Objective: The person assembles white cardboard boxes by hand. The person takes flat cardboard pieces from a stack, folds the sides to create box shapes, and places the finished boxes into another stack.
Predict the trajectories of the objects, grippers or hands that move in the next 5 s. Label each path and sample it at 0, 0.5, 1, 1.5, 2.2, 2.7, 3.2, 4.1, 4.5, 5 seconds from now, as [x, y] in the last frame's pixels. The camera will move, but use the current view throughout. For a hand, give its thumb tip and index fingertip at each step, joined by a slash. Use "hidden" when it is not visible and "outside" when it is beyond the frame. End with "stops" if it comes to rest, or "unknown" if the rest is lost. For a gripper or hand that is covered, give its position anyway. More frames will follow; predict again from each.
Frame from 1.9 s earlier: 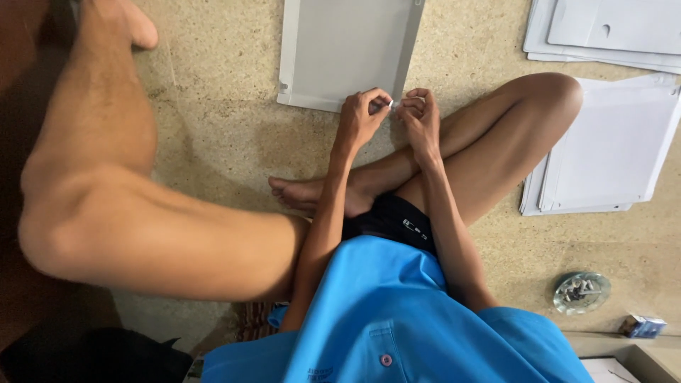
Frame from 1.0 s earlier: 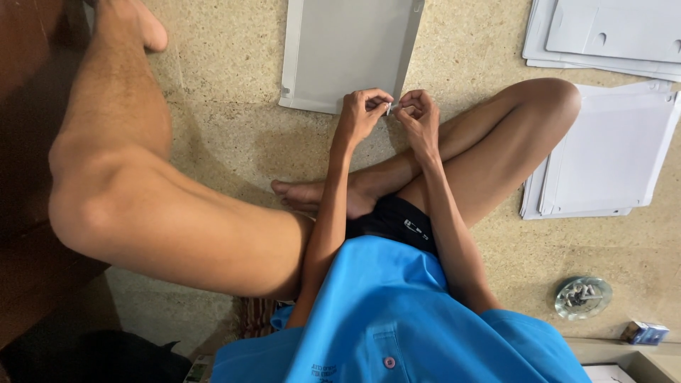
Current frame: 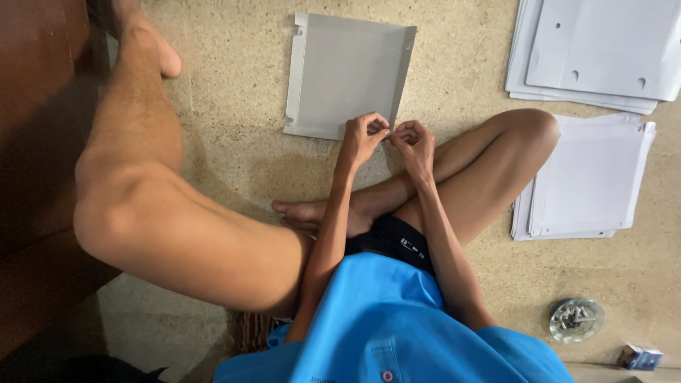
shallow white cardboard box lid: [347, 78] [348, 76] [349, 79] [351, 80] [356, 92] [357, 111] [364, 116] stops
left hand: [388, 130]/[390, 127] [386, 133]/[391, 128] [385, 136]/[388, 130] [383, 138]/[387, 137] [387, 153]/[388, 143] [419, 85]/[417, 58] [422, 75]/[423, 69] [424, 89]/[425, 80] [422, 90]/[425, 81] [422, 94]/[427, 83]
right hand: [387, 133]/[397, 129] [388, 139]/[393, 129] [389, 131]/[393, 129] [393, 137]/[399, 133] [413, 107]/[421, 95] [417, 87]/[415, 83] [426, 92]/[428, 85] [424, 84]/[425, 82] [427, 83]/[423, 83] [429, 91]/[426, 84]

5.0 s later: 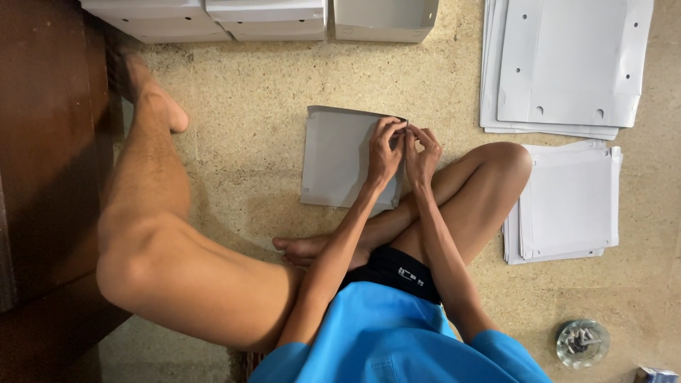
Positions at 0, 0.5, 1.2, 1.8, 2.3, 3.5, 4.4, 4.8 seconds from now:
shallow white cardboard box lid: [352, 157] [343, 135] [341, 121] [348, 136] [339, 146] stops
left hand: [402, 134]/[406, 124] [405, 141]/[410, 126] [400, 152]/[402, 143] [381, 167]/[375, 150] [385, 147]/[383, 125] [391, 148]/[385, 146] [340, 80]/[347, 76] [344, 83]/[343, 79]
right hand: [408, 131]/[406, 125] [407, 153]/[405, 131] [405, 147]/[406, 133] [398, 134]/[411, 113] [397, 139]/[400, 125] [389, 151]/[394, 145] [392, 153]/[396, 141] [392, 154]/[388, 142]

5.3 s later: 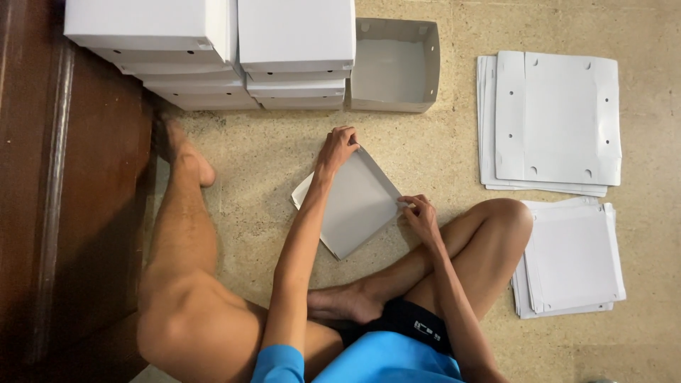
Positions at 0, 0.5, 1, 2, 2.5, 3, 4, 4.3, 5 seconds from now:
shallow white cardboard box lid: [350, 201] [349, 202] [341, 199] [341, 193] [341, 190] [338, 190] [335, 190] [332, 192] [327, 199]
left hand: [358, 148]/[353, 145] [368, 153]/[365, 153] [379, 166]/[377, 162] [388, 221]/[389, 218] [384, 214]/[384, 210] [386, 213]/[384, 209] [381, 219]/[379, 213] [377, 220]/[377, 213] [373, 223]/[372, 215]
right hand: [404, 209]/[399, 199] [403, 210]/[402, 204] [392, 222]/[392, 214] [390, 217]/[390, 214] [391, 214]/[393, 211] [390, 211]/[394, 209] [386, 212]/[392, 210] [384, 215]/[390, 210] [381, 223]/[381, 215]

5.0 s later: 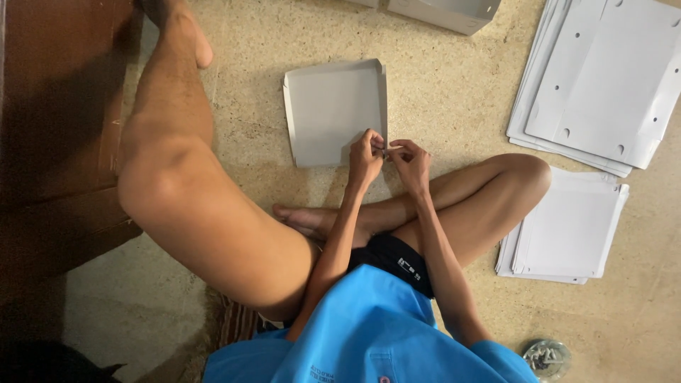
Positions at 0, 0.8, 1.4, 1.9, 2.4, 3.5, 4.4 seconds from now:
shallow white cardboard box lid: [335, 114] [351, 131] [353, 133] [363, 132] [363, 132] [383, 116] [451, 75]
left hand: [379, 152]/[381, 143] [412, 108]/[404, 86] [400, 101]/[398, 94] [410, 102]/[411, 96] [411, 99]/[411, 94] [431, 77]/[430, 69] [434, 62]/[431, 52]
right hand: [389, 153]/[390, 145] [390, 168]/[400, 159] [405, 104]/[405, 101] [416, 101]/[412, 99] [415, 100]/[412, 100] [428, 112]/[437, 71] [473, 57]/[480, 39]

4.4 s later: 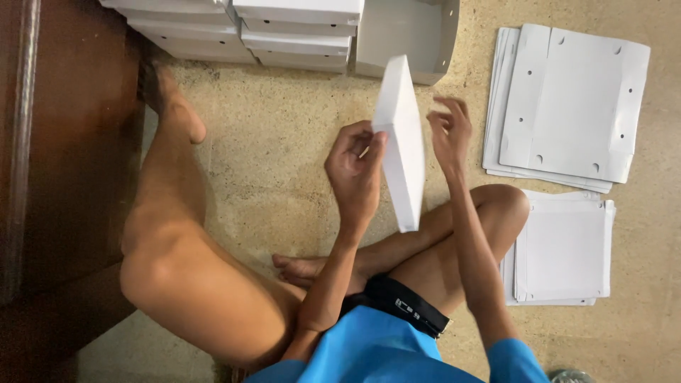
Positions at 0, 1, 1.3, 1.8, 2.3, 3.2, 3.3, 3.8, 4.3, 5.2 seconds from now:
shallow white cardboard box lid: [400, 144] [401, 140] [411, 135] [406, 91] [378, 121] [375, 137] stops
left hand: [383, 135]/[379, 127] [334, 130]/[319, 134] [345, 135]/[330, 138] [343, 129]/[332, 107] [338, 163]/[329, 145] [334, 174]/[322, 169] stops
right hand: [432, 111]/[435, 95] [439, 210]/[432, 193] [471, 199]/[454, 187] [455, 168]/[453, 168] [425, 161]/[420, 153] [419, 175]/[425, 167] [418, 175]/[423, 168] [414, 178]/[419, 172] stops

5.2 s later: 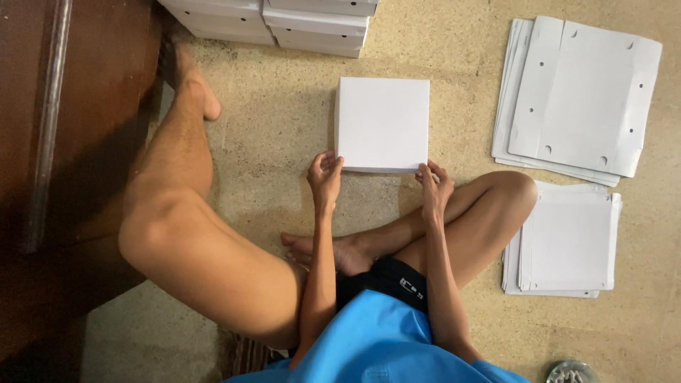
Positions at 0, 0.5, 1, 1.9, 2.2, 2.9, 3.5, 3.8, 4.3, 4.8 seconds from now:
left hand: [343, 157]/[334, 152] [342, 158]/[331, 151] [368, 92]/[331, 68] [364, 94]/[341, 66] [343, 85]/[318, 67] [324, 87]/[309, 73] [351, 145]/[321, 144] [339, 108]/[309, 99] [361, 96]/[343, 77] [357, 105]/[343, 83]
right hand: [422, 164]/[427, 160] [420, 164]/[426, 159] [414, 108]/[448, 80] [388, 95]/[402, 70] [415, 84]/[435, 56] [433, 101]/[441, 82] [389, 99]/[408, 59] [444, 79]/[452, 61] [432, 106]/[443, 85] [426, 116]/[435, 95]

